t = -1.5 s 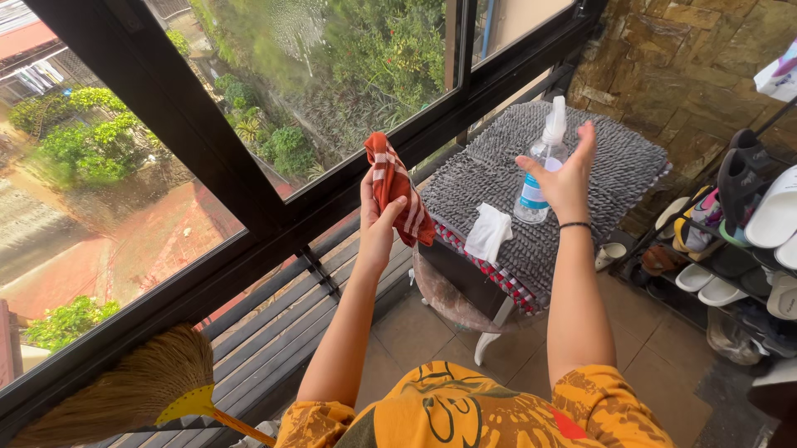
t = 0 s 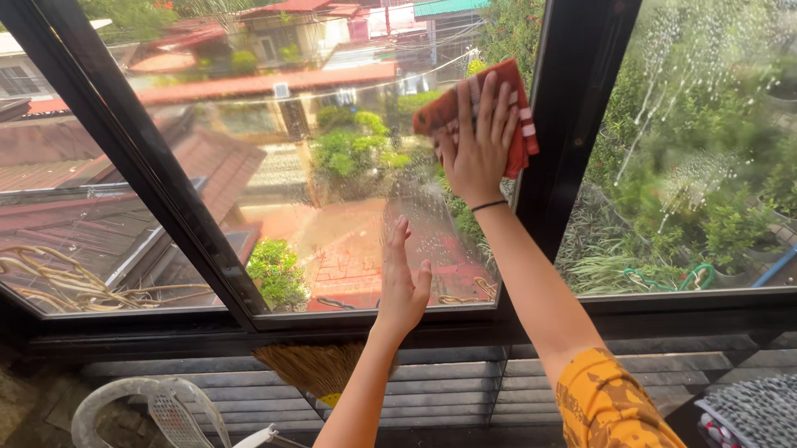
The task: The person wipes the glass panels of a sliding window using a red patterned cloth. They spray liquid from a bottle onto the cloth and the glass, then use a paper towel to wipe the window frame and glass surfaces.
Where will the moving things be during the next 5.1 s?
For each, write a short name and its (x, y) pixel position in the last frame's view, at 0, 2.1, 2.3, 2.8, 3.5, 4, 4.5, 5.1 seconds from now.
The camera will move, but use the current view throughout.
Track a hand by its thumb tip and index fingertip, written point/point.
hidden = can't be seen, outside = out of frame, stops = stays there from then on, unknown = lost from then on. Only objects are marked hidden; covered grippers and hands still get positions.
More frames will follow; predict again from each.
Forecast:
red plaid cloth: (479, 118) (223, 57) (200, 163) (424, 106) (402, 24) (261, 147) (127, 29) (231, 265)
left hand: (425, 264)/(402, 219) (225, 294)/(190, 262) (222, 294)/(184, 263) (281, 276)/(253, 242) (279, 250)/(249, 214) (258, 261)/(224, 226) (163, 310)/(112, 285) (163, 370)/(110, 346)
right hand: (439, 128)/(464, 85) (149, 88)/(162, 77) (182, 196)/(156, 159) (378, 112)/(416, 62) (352, 30)/outside (235, 174)/(223, 131) (81, 64)/outside (219, 284)/(197, 266)

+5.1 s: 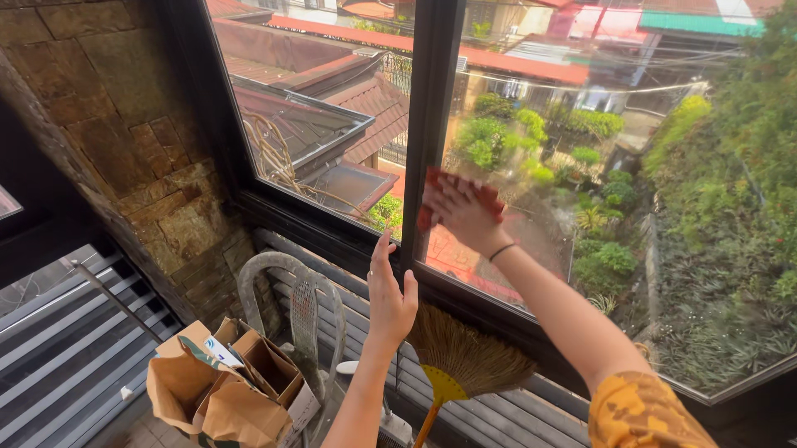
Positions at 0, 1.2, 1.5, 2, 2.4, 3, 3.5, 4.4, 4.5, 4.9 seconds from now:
red plaid cloth: (458, 202) (541, 204) (566, 205) outside (694, 289) outside (771, 326) (625, 238) (700, 241) (641, 38)
left hand: (408, 273)/(385, 231) (486, 267)/(473, 221) (516, 272)/(505, 224) (569, 299)/(566, 248) (605, 306)/(608, 260) (665, 320)/(677, 265) (657, 332)/(657, 284) (514, 276)/(504, 232) (509, 274)/(501, 229) (469, 279)/(457, 236)

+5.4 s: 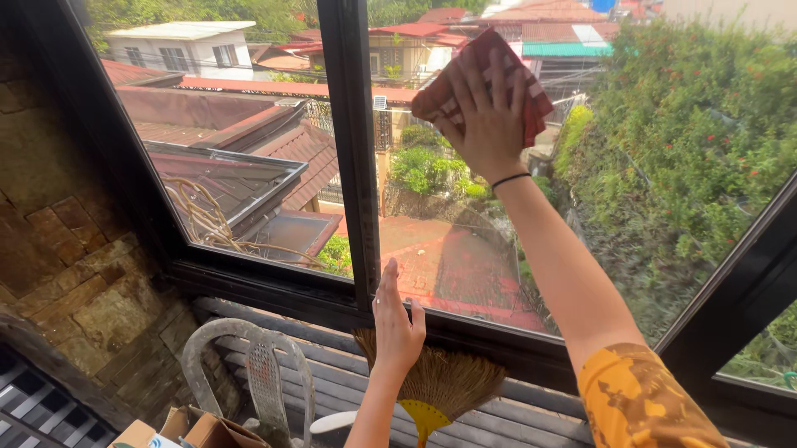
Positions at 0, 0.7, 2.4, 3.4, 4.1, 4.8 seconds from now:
red plaid cloth: (483, 91) (499, 135) hidden hidden (678, 241) (611, 336)
left hand: (412, 300)/(391, 261) (420, 306)/(401, 267) (417, 331)/(395, 294) (501, 326)/(484, 285) (543, 358)/(527, 316) (533, 365)/(517, 324)
right hand: (435, 121)/(453, 72) (456, 157)/(474, 110) unknown

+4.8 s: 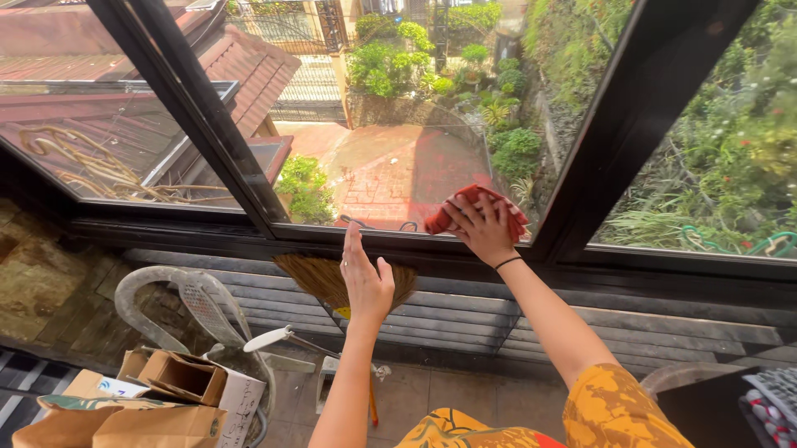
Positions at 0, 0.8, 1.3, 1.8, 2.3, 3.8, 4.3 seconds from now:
red plaid cloth: (478, 214) (385, 203) (426, 209) (336, 142) (292, 206) (732, 378) (725, 356)
black-framed sliding window panel: (405, 100) (424, 103) (422, 110) (408, 108) (424, 118) stops
left hand: (380, 258)/(353, 223) (279, 248)/(241, 216) (250, 216)/(213, 189) (239, 204)/(224, 179) (234, 211)/(221, 182) (703, 347)/(725, 350) (680, 317)/(717, 329)
right hand: (454, 227)/(448, 204) (366, 214)/(351, 196) (405, 221)/(396, 200) (309, 169)/(302, 137) (290, 217)/(264, 203) outside outside

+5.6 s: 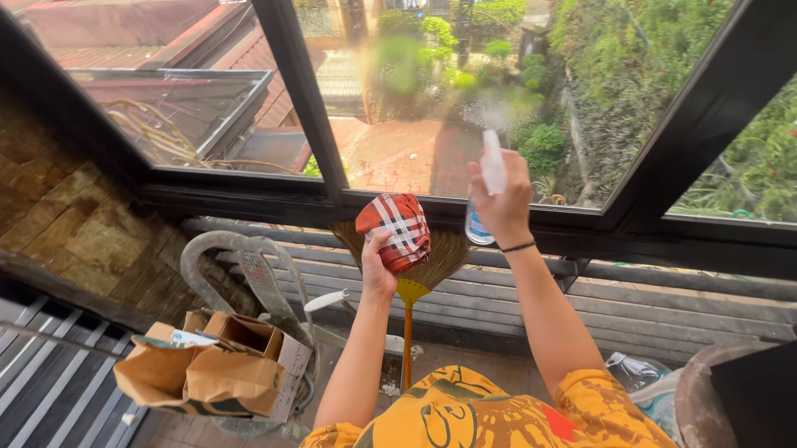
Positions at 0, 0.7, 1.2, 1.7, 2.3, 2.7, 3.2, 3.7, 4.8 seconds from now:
red plaid cloth: (395, 230) (577, 244) outside outside (679, 258) (659, 119) (577, 36) outside (425, 132)
clear spray bottle with white nozzle: (486, 193) outside outside outside outside hidden hidden hidden hidden
left hand: (387, 233)/(385, 213) (567, 243)/(569, 228) outside outside (673, 268)/(672, 235) (459, 186)/(440, 163) (329, 138)/(300, 125) (321, 129)/(301, 119) (307, 160)/(297, 127)
right hand: (472, 167)/(487, 158) outside outside outside (737, 266)/(685, 255) (627, 126)/(661, 112) (529, 40)/(582, 1) (428, 21)/outside (402, 156)/(389, 122)

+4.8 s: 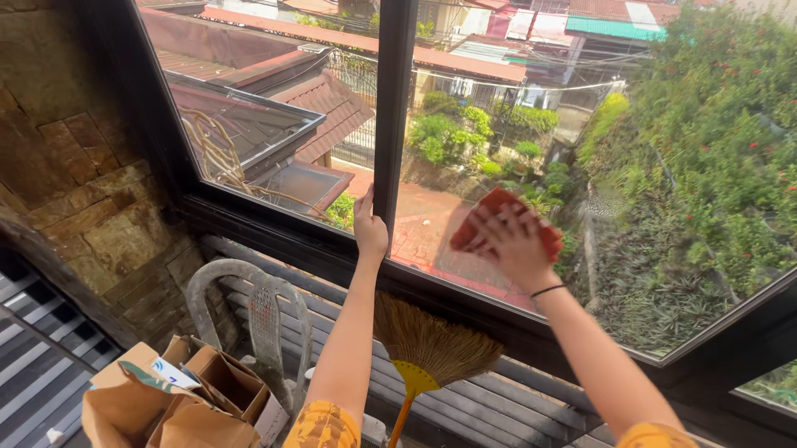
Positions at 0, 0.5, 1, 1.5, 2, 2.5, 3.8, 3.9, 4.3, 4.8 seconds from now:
red plaid cloth: (506, 229) (422, 156) (450, 114) (434, 247) (502, 213) (657, 119) outside outside (694, 293) (680, 90)
left hand: (372, 218)/(373, 184) (369, 208)/(374, 186) (367, 197)/(377, 182) (375, 207)/(380, 187) (387, 210)/(377, 187) (440, 212)/(417, 180) (606, 286)/(594, 246) (610, 289)/(599, 249) (590, 287)/(584, 250) (518, 228)/(501, 189)
right hand: (472, 244)/(471, 209) (396, 179)/(398, 146) (421, 153)/(414, 120) (432, 255)/(412, 235) (488, 207)/(513, 190) (594, 164)/(610, 123) (755, 180)/outside (753, 199)/outside (656, 282)/(706, 266) (625, 107)/(671, 64)

